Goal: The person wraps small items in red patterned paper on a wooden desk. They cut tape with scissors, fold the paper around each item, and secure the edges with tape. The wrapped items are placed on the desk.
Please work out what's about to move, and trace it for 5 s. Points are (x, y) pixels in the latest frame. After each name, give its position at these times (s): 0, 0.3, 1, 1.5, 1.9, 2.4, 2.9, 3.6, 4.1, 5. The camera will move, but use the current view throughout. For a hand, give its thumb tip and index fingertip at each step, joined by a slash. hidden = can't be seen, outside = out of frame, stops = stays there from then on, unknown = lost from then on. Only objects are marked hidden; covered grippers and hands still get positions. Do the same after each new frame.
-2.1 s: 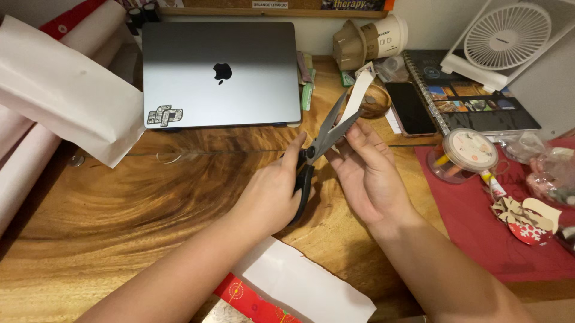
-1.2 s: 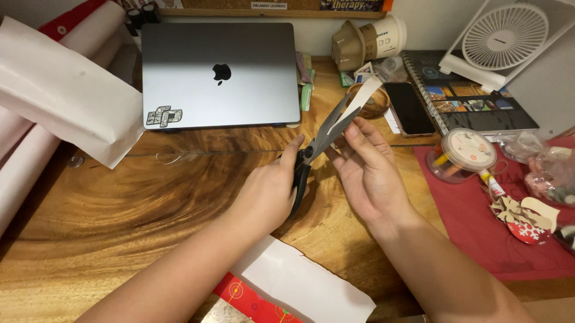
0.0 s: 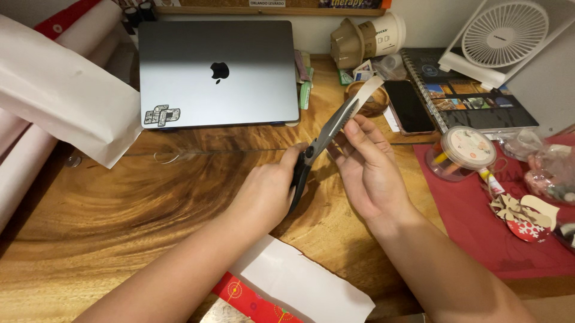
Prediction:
black-handled scissors: (309, 153) (310, 152) (291, 146) (262, 127) (276, 133) (294, 155) (258, 162) (225, 168) stops
white tape strip: (363, 96) (364, 98) (375, 99) (356, 131) (353, 131) (358, 135) (366, 141) stops
thin white tape sliver: hidden hidden hidden (310, 80) (337, 91) (346, 116) (347, 126) (296, 166) (306, 151) hidden
left hand: (299, 181)/(301, 145) (296, 181)/(301, 148) (267, 180)/(275, 137) (244, 157)/(239, 117) (251, 160)/(256, 113) (275, 181)/(287, 131) (231, 188)/(248, 139) (297, 154)/(297, 157) (302, 158)/(298, 159) (297, 172)/(293, 167)
right hand: (354, 127)/(352, 120) (355, 127)/(352, 120) (391, 104)/(395, 101) (362, 127)/(374, 131) (354, 137)/(378, 140) (353, 125)/(358, 114) (373, 118)/(373, 116) (312, 156)/(311, 149) (314, 144)/(314, 141) (374, 133)/(376, 130)

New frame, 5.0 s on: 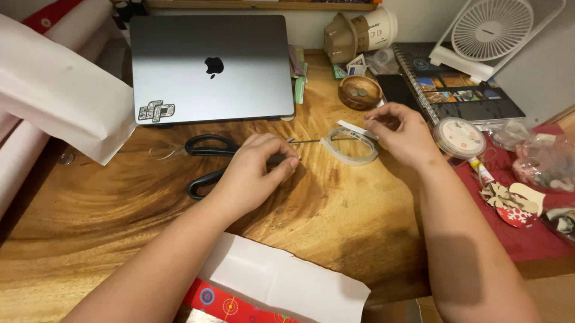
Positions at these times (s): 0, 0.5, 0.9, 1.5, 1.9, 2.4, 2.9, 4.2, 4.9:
red patterned wrapping paper piece: (279, 285) (279, 285) (279, 285) (280, 292) (284, 236) (273, 239) (279, 228) (281, 231) (282, 234)
white tape strip: (358, 129) (350, 126) (346, 124) (363, 130) stops
left hand: (295, 162)/(290, 158) (293, 160)/(288, 156) (297, 162)/(292, 159) (268, 255)/(286, 215) (260, 208)/(271, 171) (251, 186)/(257, 156) (297, 261)/(297, 265) (325, 272)/(319, 262) (317, 261)/(311, 260)
right hand: (370, 125)/(371, 121) (334, 130)/(336, 127) (332, 133)/(335, 124) (343, 265)/(348, 251) (314, 269)/(320, 218) outside/(309, 274) outside/(317, 274) (345, 298)/(341, 268) (346, 288)/(338, 266)

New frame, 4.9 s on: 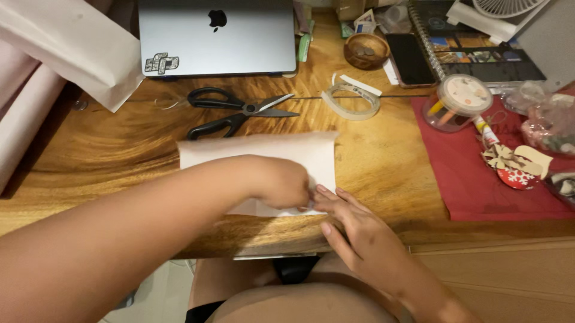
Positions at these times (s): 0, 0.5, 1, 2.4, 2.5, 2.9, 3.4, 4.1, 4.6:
red patterned wrapping paper piece: (261, 166) (251, 168) stops
thin white tape sliver: hidden (303, 211) (299, 209) (293, 216) (293, 216) (294, 217) (293, 216) hidden hidden
left hand: (301, 206)/(297, 206) (299, 202)/(301, 206) (281, 206)/(281, 194) (278, 214)/(267, 215) (278, 214)/(266, 216) (281, 216)/(267, 218) (279, 220)/(267, 219) (274, 225)/(299, 211) (252, 234)/(264, 222)
right hand: (324, 225)/(318, 207) (315, 213)/(318, 205) (314, 209)/(317, 205) (305, 212)/(313, 210) (306, 214)/(313, 211) (305, 212)/(313, 209) (305, 214)/(312, 211) (312, 210)/(322, 190) (316, 210)/(324, 192)

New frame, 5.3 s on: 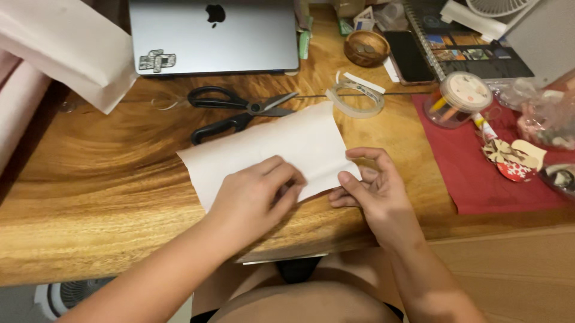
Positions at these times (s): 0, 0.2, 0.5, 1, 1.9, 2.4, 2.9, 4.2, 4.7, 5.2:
red patterned wrapping paper piece: (272, 161) (278, 146) (286, 153) (285, 167) (290, 158) (286, 159) (284, 193) (305, 193) (302, 171) (308, 160)
left hand: (299, 189)/(298, 184) (314, 181)/(311, 175) (321, 187)/(319, 176) (321, 191)/(314, 187) (315, 204)/(317, 198) (315, 204)/(312, 202) (188, 126)/(179, 125) (265, 241)/(276, 204) (273, 203)/(269, 194) (271, 179)/(258, 174)
right hand: (343, 175)/(348, 155) (351, 171)/(354, 156) (347, 177)/(357, 157) (337, 181)/(384, 139) (331, 197)/(394, 131) (331, 199)/(392, 133) (346, 186)/(348, 130) (354, 230)/(332, 201) (336, 214)/(346, 196) (341, 196)/(354, 200)

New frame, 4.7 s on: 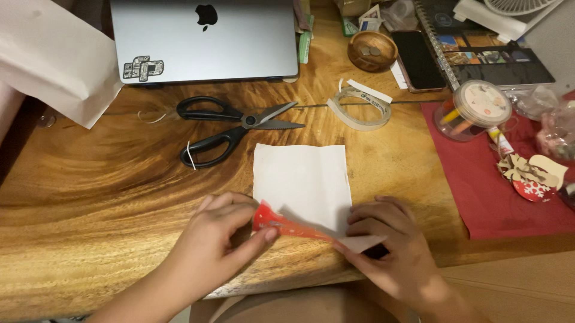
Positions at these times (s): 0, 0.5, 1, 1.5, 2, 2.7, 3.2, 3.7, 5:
red patterned wrapping paper piece: (304, 199) (311, 185) (310, 183) (304, 185) (304, 193) (305, 191) (307, 197) stops
left hand: (271, 237)/(267, 224) (268, 210)/(255, 202) (268, 193)/(254, 197) (262, 201)/(248, 206) (260, 205)/(245, 210) (263, 203)/(248, 205) stops
right hand: (341, 246)/(353, 228) (347, 225)/(362, 230) (347, 209)/(361, 219) (344, 209)/(357, 218) (356, 193)/(373, 184) (337, 191)/(374, 121) (345, 172)/(347, 141) (344, 180)/(345, 174) (340, 186)/(352, 184)

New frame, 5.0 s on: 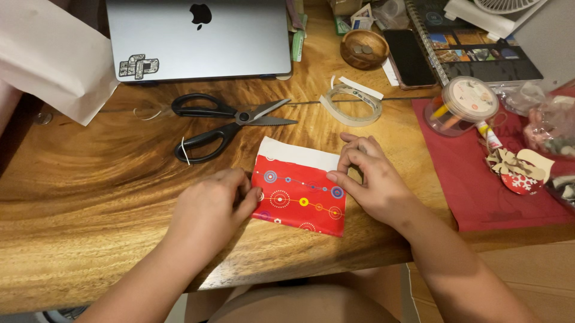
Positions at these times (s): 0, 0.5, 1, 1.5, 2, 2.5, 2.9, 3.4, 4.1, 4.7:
red patterned wrapping paper piece: (299, 188) (301, 187) (297, 189) (297, 189) (297, 189) (300, 190) (301, 189) (304, 197) (304, 191) (309, 203)
left hand: (256, 192)/(240, 196) (254, 207)/(276, 185) (278, 179)/(279, 164) (264, 177)/(266, 167) (249, 193)/(259, 158) (271, 196)/(264, 160) (282, 221)/(267, 175) (297, 297)/(284, 223) (313, 307)/(296, 226) (319, 184)/(330, 162)
right hand: (330, 178)/(343, 177) (335, 195)/(326, 180) (318, 194)/(330, 182) (336, 188)/(333, 181) (341, 219)/(342, 185) (339, 207)/(344, 184) (307, 215)/(342, 184) (312, 288)/(319, 226) (318, 290)/(325, 222) (367, 197)/(387, 149)

